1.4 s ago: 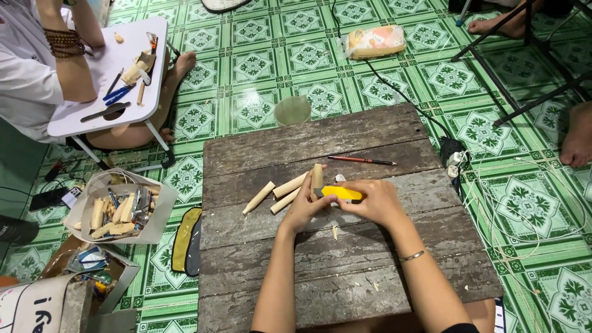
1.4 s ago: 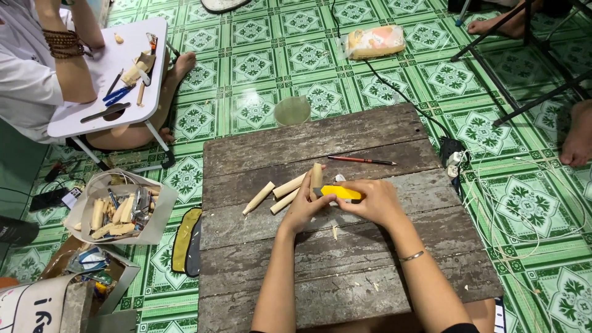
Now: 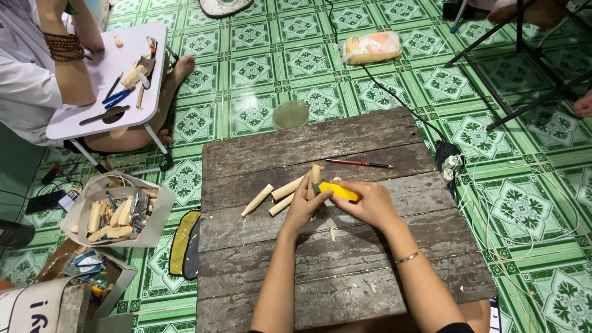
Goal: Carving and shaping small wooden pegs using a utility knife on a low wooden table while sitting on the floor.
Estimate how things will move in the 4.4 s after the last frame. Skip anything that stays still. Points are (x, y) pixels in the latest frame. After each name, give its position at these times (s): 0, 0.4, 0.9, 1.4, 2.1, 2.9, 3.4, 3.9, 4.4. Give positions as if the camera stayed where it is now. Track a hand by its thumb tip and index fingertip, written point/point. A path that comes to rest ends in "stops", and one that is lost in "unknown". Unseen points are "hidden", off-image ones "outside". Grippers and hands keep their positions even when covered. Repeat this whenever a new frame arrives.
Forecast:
left hand: (333, 191)/(323, 166) (334, 189)/(321, 167) (339, 195)/(324, 167) (336, 193)/(321, 164) (335, 192)/(325, 166) (337, 193)/(324, 167) (336, 186)/(320, 164) (338, 191)/(327, 173) (339, 192)/(327, 179)

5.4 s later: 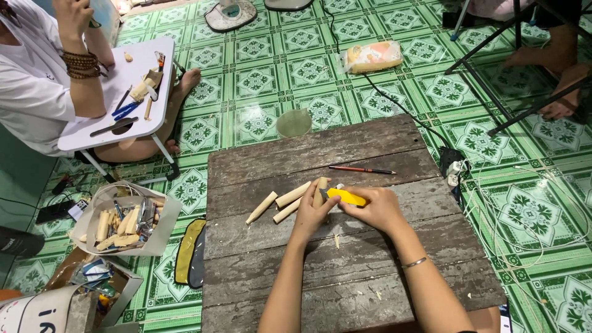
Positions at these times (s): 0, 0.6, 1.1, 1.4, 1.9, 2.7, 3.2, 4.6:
left hand: (341, 198)/(330, 180) (340, 200)/(327, 175) (337, 196)/(327, 174) (336, 199)/(327, 177) (338, 199)/(329, 176) (334, 196)/(320, 172) stops

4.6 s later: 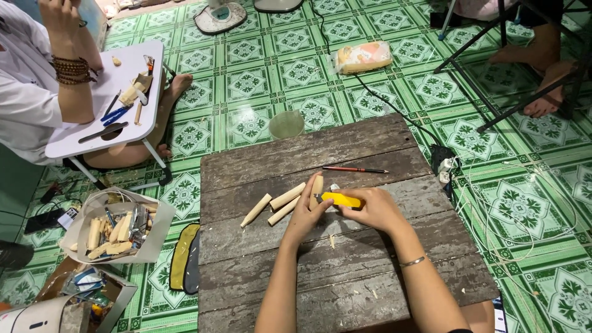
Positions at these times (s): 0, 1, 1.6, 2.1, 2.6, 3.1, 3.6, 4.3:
yellow utility knife: (339, 199) (343, 186) (344, 187) (344, 194) (337, 199) (339, 194) (337, 201) (338, 200)
partly carved wooden peg: (316, 191) (317, 186) (323, 185) (325, 182) (323, 189) stops
left hand: (331, 201)/(317, 170) (322, 191)/(317, 178) (320, 191)/(314, 176) (337, 202)/(328, 173) (338, 207)/(327, 177) (343, 199)/(329, 180) (341, 205)/(324, 176) (342, 199)/(322, 174)
right hand: (344, 210)/(342, 195) (341, 194)/(345, 182) (342, 190)/(346, 187) (352, 184)/(359, 196) (349, 189)/(354, 198) (352, 186)/(356, 203) stops

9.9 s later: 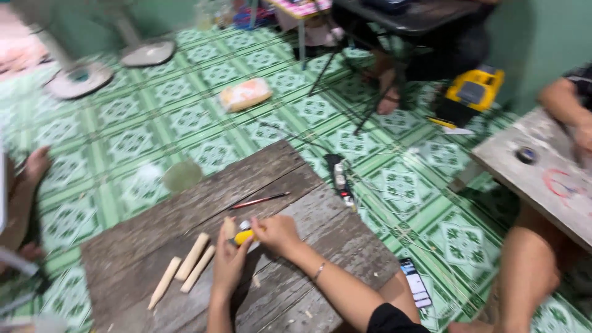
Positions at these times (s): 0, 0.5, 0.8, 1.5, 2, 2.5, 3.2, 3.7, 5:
left hand: (251, 242)/(235, 221) (251, 236)/(232, 217) (249, 231)/(230, 217) (250, 235)/(223, 217) (251, 234)/(222, 213) (249, 231)/(226, 216) stops

